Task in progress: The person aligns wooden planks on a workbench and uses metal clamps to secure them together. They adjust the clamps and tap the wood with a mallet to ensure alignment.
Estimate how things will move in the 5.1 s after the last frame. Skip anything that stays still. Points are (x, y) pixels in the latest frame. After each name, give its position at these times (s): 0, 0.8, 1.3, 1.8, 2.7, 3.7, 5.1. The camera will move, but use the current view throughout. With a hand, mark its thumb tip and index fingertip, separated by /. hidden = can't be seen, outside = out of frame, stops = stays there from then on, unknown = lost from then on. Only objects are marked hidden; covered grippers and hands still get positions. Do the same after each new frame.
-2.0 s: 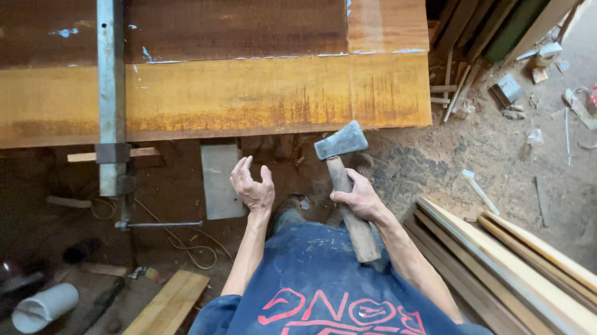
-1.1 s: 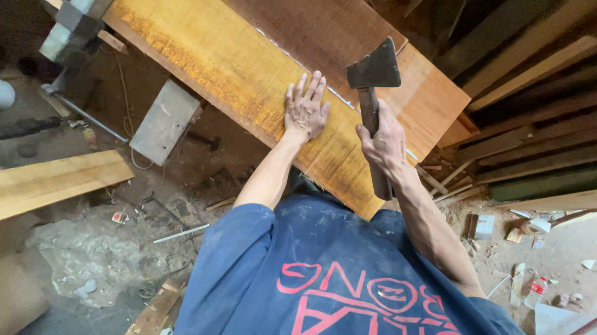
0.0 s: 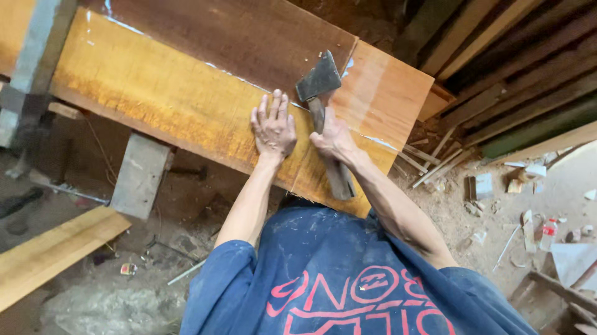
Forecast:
hatchet with wooden handle: (323, 121) (323, 153) (323, 153) (323, 153) (323, 153) (323, 153) hidden
clamped panel of glued wooden planks: (196, 65) (196, 65) (188, 57) (145, 42) (71, 4) outside outside
left hand: (291, 117)/(283, 95) (284, 159)/(264, 154) (279, 169)/(277, 174) (271, 168)/(271, 171) (252, 161)/(253, 167) (222, 248)/(226, 246) outside
right hand: (315, 132)/(325, 109) (381, 147)/(386, 146) (379, 156)/(377, 150) (369, 154)/(368, 155) (348, 152)/(349, 145) (272, 183)/(290, 170) outside

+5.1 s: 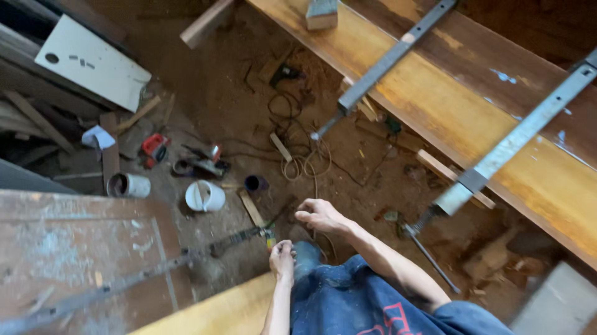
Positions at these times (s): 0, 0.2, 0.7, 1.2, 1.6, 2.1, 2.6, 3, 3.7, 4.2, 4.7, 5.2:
clamped panel of glued wooden planks: (466, 88) (466, 88) (466, 88) (418, 53) (418, 51) (414, 50) (416, 47) (402, 41) (406, 25) (429, 71) (422, 59) (399, 56)
left hand: (286, 240)/(288, 240) (268, 193)/(268, 193) (289, 74)/(291, 80) (315, 43)/(311, 53) (316, 48)/(313, 54) (315, 50)/(317, 56) (317, 52)/(319, 55) (314, 53)/(317, 57) (307, 53)/(308, 65) (396, 5)/(398, 5) (427, 2)/(419, 3) outside
right hand: (298, 215)/(299, 212) (292, 171)/(292, 173) (316, 83)/(316, 90) (346, 71)/(344, 73) (341, 68)/(343, 70) (341, 65)/(343, 69) (338, 60)/(344, 65) (339, 64)/(346, 71) (338, 67)/(335, 70) (399, 128)/(389, 138) (403, 123)/(394, 138) (371, 119)/(360, 132)

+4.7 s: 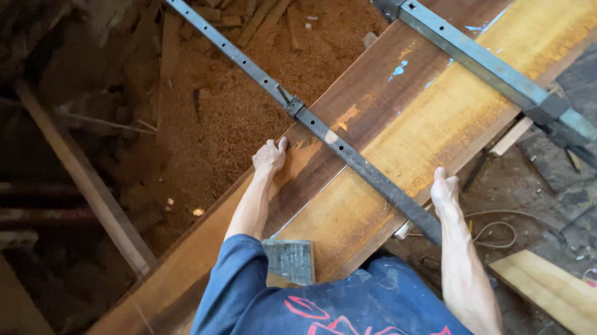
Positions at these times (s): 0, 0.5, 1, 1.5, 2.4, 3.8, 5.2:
clamped panel of glued wooden planks: (368, 147) (367, 173) (361, 184) (360, 189) (442, 154) stops
left hand: (285, 139)/(273, 146) (273, 171)/(261, 175) (257, 192)/(246, 196) (274, 218)/(259, 205) (499, 240)/(493, 233) (547, 222)/(526, 222) outside
right hand: (440, 167)/(443, 175) (428, 201)/(431, 212) (409, 223)/(417, 232) (410, 219)/(413, 226) (500, 265)/(487, 264) outside outside

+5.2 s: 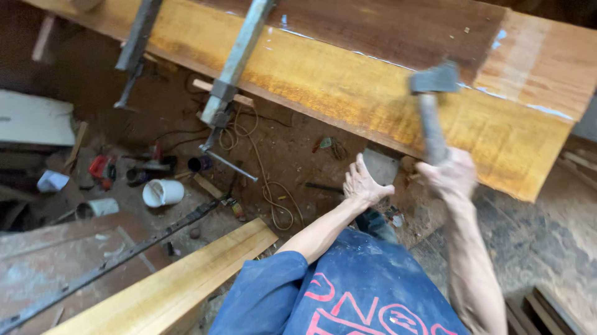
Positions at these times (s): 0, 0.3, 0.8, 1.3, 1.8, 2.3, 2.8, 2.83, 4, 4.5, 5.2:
hatchet with wooden handle: (430, 121) (383, 124) (383, 124) (383, 124) (383, 124) (383, 124) (445, 152) (459, 157) outside outside outside
clamped panel of glued wooden planks: (308, 47) (308, 47) (322, 56) (330, 56) (338, 53) (344, 55) stops
long grey support beam: (380, 167) (376, 170) (383, 168) (445, 183) (450, 180) (457, 200) stops
left hand: (391, 188)/(355, 150) (396, 192)/(356, 155) (402, 190)/(365, 154) (456, 204)/(412, 166) (462, 206)/(416, 169) (414, 160)/(389, 156) (450, 207)/(430, 165) (457, 214)/(440, 171) (528, 126)/(509, 88) stops
right hand: (421, 166)/(440, 158) (447, 154)/(463, 150) (539, 129)/(531, 132) (537, 127)/(532, 129) (536, 128)/(531, 127) (527, 151)/(558, 152) (476, 159)/(469, 151) (484, 156)/(476, 146) outside outside outside

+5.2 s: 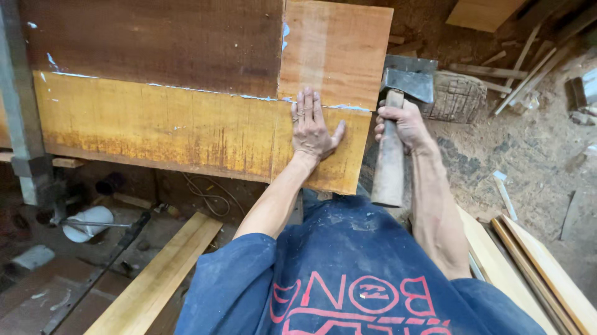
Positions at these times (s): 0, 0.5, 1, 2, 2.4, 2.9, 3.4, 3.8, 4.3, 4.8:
hatchet with wooden handle: (394, 126) (398, 117) (397, 159) (228, 170) (222, 171) (207, 169) stops
long dark steel bar clamp: (98, 274) (98, 274) (98, 274) (98, 274) (98, 274) (98, 274) (98, 274) (98, 274) outside outside
left hand: (342, 121)/(313, 90) (343, 118)/(313, 87) (337, 123)/(313, 93) (225, 212)/(218, 209) (243, 218)/(239, 216) (255, 262)/(263, 259) (227, 297)/(241, 291) (174, 302)/(177, 298) outside outside
right hand: (396, 103)/(397, 102) (395, 95)/(395, 92) (387, 137)/(391, 134) (212, 172)/(210, 147) (230, 173)/(227, 158) (228, 223)/(227, 217) (191, 271)/(199, 262) (161, 286)/(162, 278) (86, 260)/(89, 251) (72, 240)/(78, 231)

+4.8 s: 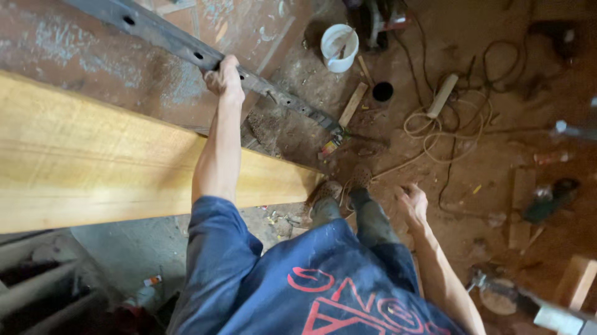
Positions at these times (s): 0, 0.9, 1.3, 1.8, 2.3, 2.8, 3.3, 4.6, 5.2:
long dark steel bar clamp: (219, 67) (438, 120) (464, 213) outside outside outside outside outside outside
left hand: (235, 51)/(214, 55) (436, 225)/(446, 211) outside outside outside outside outside outside outside
right hand: (395, 185)/(398, 183) (373, 197)/(411, 197) (382, 265)/(405, 266) outside outside outside outside outside outside

